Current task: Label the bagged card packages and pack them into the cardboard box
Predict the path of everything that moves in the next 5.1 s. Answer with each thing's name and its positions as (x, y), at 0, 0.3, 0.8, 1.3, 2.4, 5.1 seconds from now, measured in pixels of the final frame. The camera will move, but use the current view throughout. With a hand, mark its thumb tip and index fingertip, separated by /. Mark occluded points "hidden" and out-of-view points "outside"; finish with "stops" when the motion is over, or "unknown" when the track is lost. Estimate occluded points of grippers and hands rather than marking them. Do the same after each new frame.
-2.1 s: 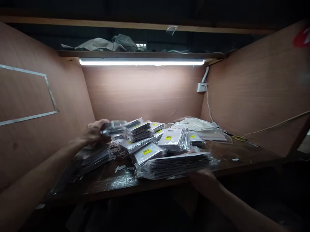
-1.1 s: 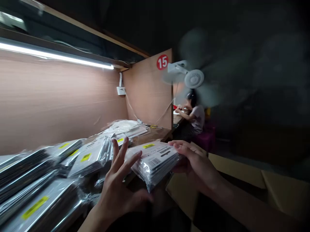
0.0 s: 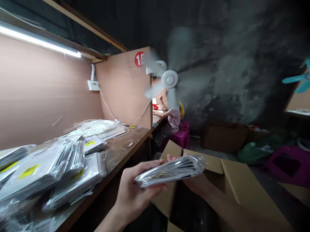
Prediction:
bagged bundle of white cards: (170, 171) (180, 177) (183, 182) (179, 180) (173, 185) (152, 171)
left hand: (166, 186)/(161, 164) (170, 188)/(168, 171) (175, 194)/(176, 176) (172, 188)/(173, 171) (165, 194)/(166, 175) (158, 181)/(152, 174)

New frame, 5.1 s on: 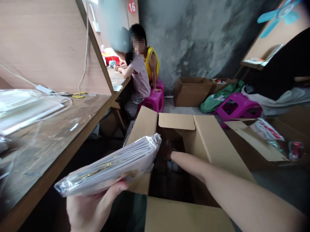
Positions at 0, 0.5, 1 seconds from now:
bagged bundle of white cards: (111, 168) (127, 149) (145, 131)
left hand: (123, 179)/(112, 172) (134, 163)/(110, 144) (150, 139)/(142, 129)

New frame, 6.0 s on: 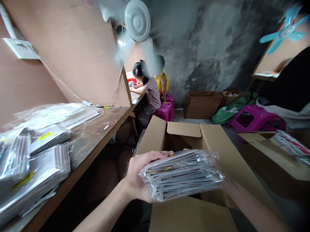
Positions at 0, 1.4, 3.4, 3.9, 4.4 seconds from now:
bagged bundle of white cards: (179, 165) (162, 175) (177, 168) (178, 168) hidden
bagged bundle of white cards: (185, 184) (170, 199) (182, 191) (185, 190) hidden
left hand: (173, 199)/(168, 158) (149, 197)/(156, 161) (168, 195)/(165, 160) (168, 199)/(164, 161) unknown

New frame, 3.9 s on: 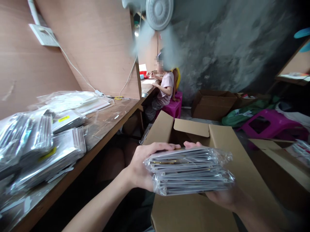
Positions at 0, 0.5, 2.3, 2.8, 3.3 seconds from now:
stack of bagged card bundles: hidden hidden hidden (179, 146) (200, 143)

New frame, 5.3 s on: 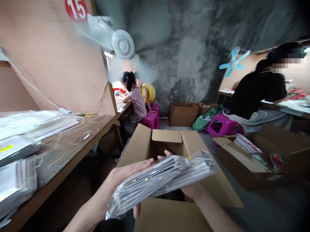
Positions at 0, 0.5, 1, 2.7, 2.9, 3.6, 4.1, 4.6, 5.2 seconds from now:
stack of bagged card bundles: hidden (158, 187) (165, 189) (165, 176) (161, 178) (156, 183) stops

